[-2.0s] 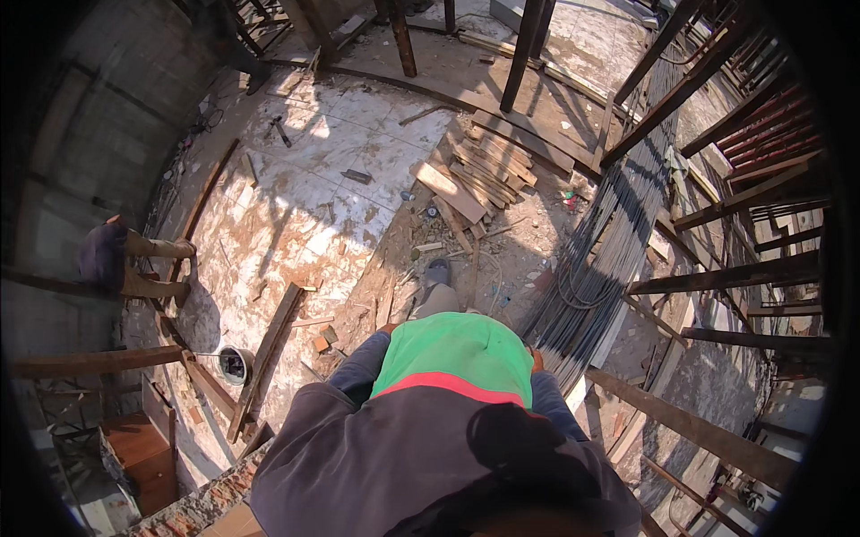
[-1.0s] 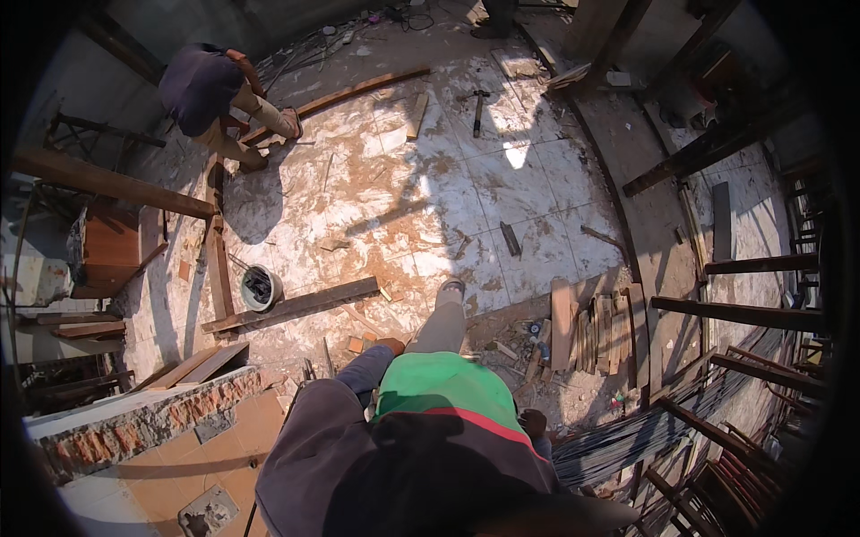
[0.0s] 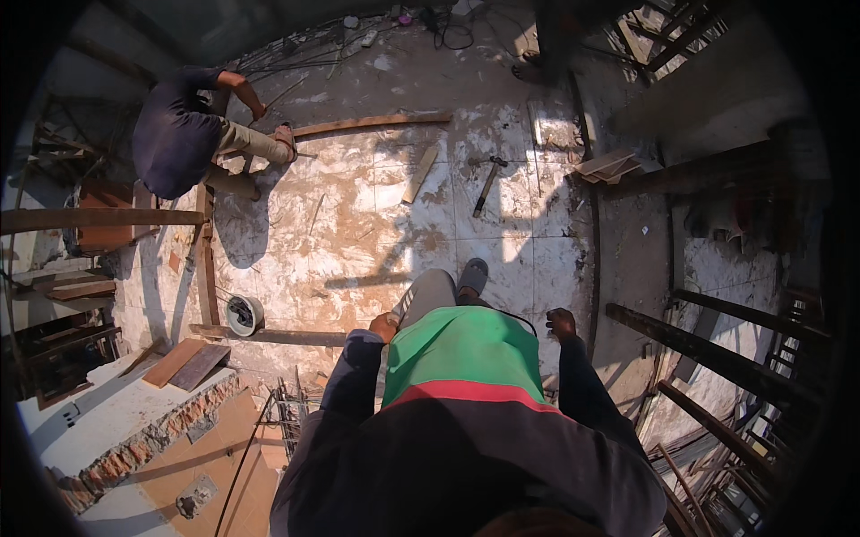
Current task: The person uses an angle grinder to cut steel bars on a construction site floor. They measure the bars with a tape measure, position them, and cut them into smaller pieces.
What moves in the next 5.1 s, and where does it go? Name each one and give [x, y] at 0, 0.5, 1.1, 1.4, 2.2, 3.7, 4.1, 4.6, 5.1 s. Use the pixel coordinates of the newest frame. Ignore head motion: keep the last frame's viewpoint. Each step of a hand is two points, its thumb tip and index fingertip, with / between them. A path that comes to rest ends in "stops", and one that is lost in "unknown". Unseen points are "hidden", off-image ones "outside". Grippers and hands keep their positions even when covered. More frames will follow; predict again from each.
teal angle grinder: [430, 21] [430, 21] [430, 21] [430, 21] [434, 20] [627, 112] [714, 256] [780, 307] [778, 290]
left hand: [395, 321]/[396, 317] [426, 216]/[426, 217] [407, 115]/[408, 120] [431, 111]/[436, 119] [432, 81]/[439, 89] [574, 155]/[581, 160] [667, 230]/[658, 227] [714, 243]/[704, 239] [750, 234]/[745, 236]
right hand: [548, 314]/[546, 316] [532, 159]/[537, 165] [469, 38]/[480, 43] [432, 20]/[446, 18] [438, 27]/[447, 25] [626, 146]/[634, 132] [693, 270]/[706, 263] [763, 298]/[768, 303] [773, 282]/[769, 283]

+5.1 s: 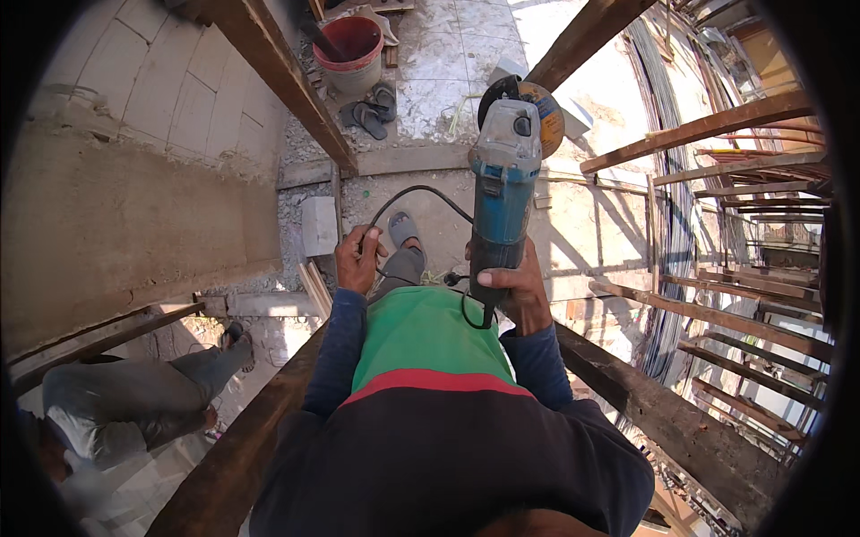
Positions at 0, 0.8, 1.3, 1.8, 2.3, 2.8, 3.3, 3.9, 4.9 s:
teal angle grinder: [505, 188] outside outside outside outside outside outside outside outside
left hand: [372, 228]/[380, 230] [381, 66]/[382, 69] outside outside outside outside outside outside outside
right hand: [485, 275]/[483, 230] outside outside outside outside outside outside outside outside

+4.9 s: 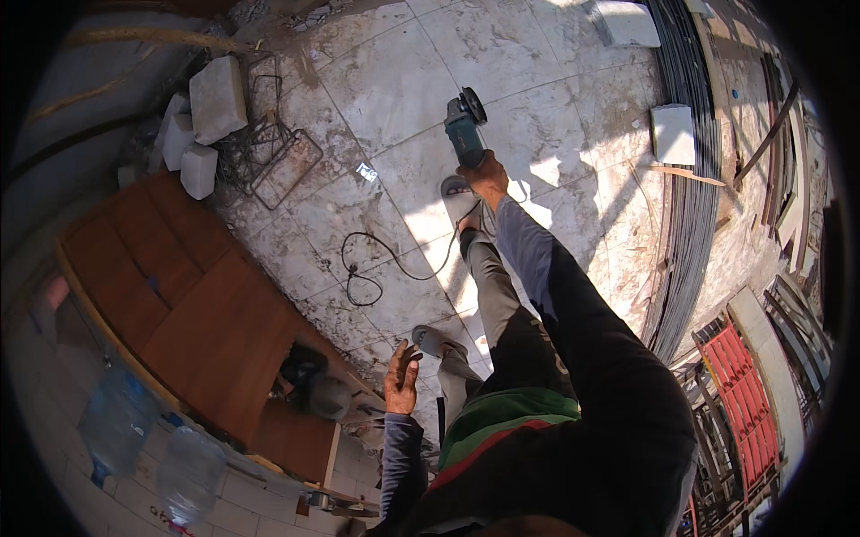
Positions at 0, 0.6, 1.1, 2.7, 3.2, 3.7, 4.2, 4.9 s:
teal angle grinder: [465, 134] [455, 113] [467, 112] hidden hidden hidden hidden hidden
left hand: [415, 364]/[406, 344] [439, 381]/[435, 376] [445, 362]/[442, 357] unknown
right hand: [460, 172]/[483, 159] [458, 139]/[471, 122] [484, 156]/[485, 137] unknown

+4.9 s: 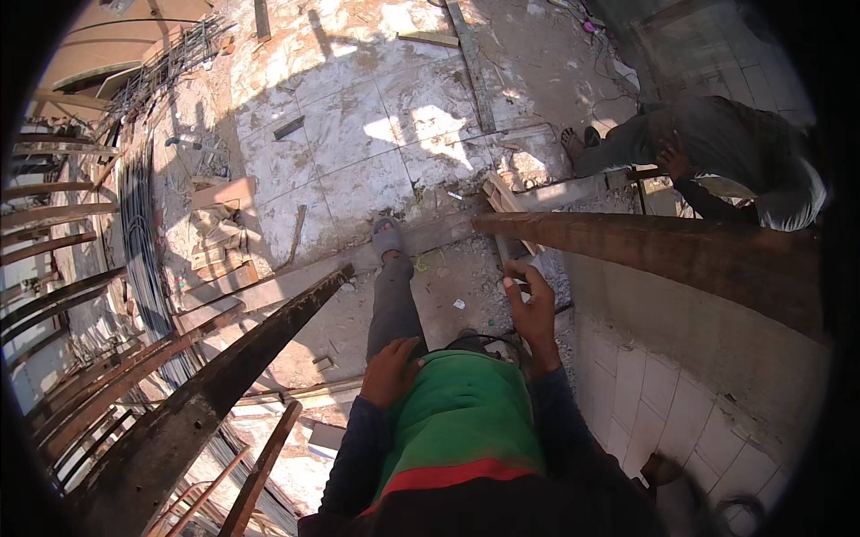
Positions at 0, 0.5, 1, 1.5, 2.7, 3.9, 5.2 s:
pink and teal extension socket: [589, 26] [589, 26] [589, 26] [589, 26] [591, 29] outside outside
white power strip with black cord: hidden hidden [560, 3] [560, 3] [560, 3] [560, 3] [576, 41]
left hand: [417, 362]/[411, 341] [348, 195]/[345, 185] [418, 50]/[417, 46] outside outside outside outside
right hand: [508, 289]/[512, 272] [495, 180]/[500, 182] [507, 111]/[508, 117] [562, 67]/[558, 71] [587, 32]/[597, 38] outside outside

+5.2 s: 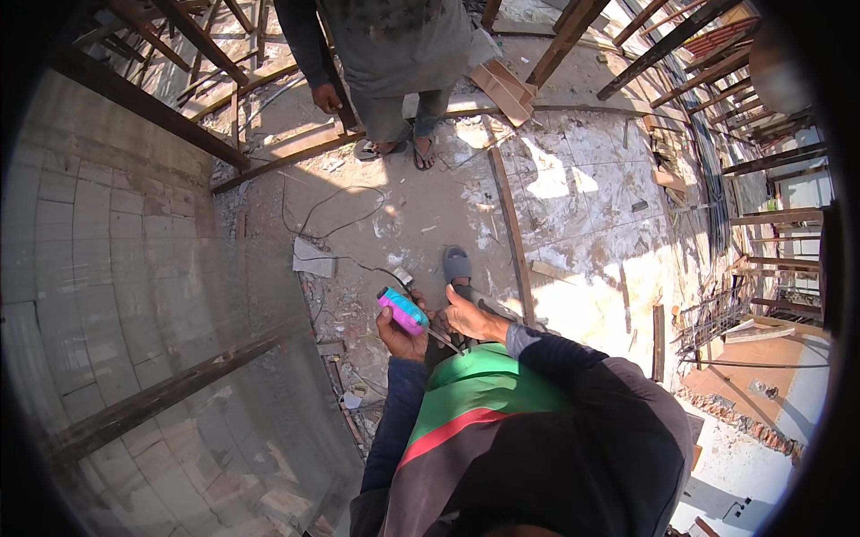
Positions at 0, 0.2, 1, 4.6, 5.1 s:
pink and teal extension socket: [402, 311] [426, 249] [517, 216] [586, 4] [567, 10]
white power strip with black cord: [402, 278] [441, 273] [610, 249] hidden hidden
left hand: [383, 309]/[403, 295] [401, 244]/[410, 242] [521, 210]/[504, 227] [576, 10]/[550, 2] [560, 15]/[547, 16]
right hand: [448, 287]/[430, 317] [507, 297]/[504, 302] [764, 233]/[759, 237] unknown

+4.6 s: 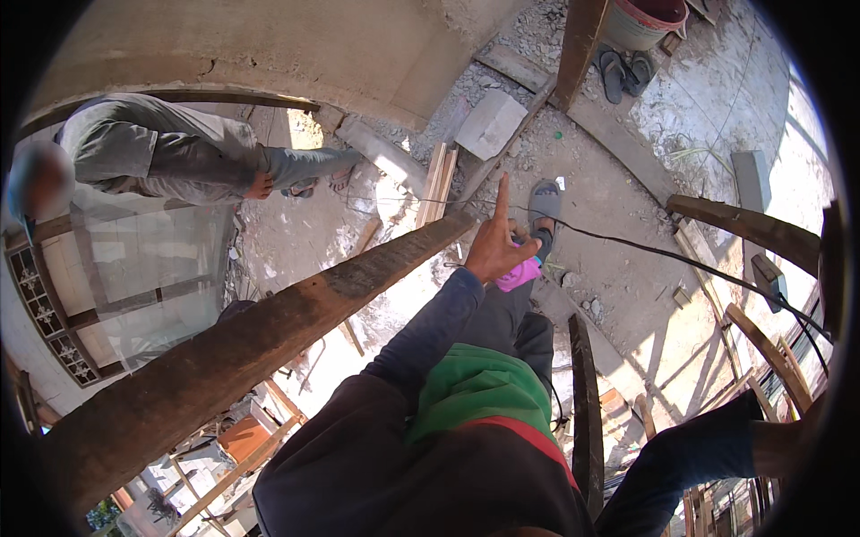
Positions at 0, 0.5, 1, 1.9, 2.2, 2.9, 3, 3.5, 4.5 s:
pink and teal extension socket: [517, 273] [526, 233] [567, 216] [530, 204] [577, 149] hidden hidden [640, 76] hidden
left hand: [532, 246]/[497, 180] [544, 212]/[541, 188] [568, 182]/[566, 177] [512, 177]/[506, 184] [573, 112]/[563, 111] unknown

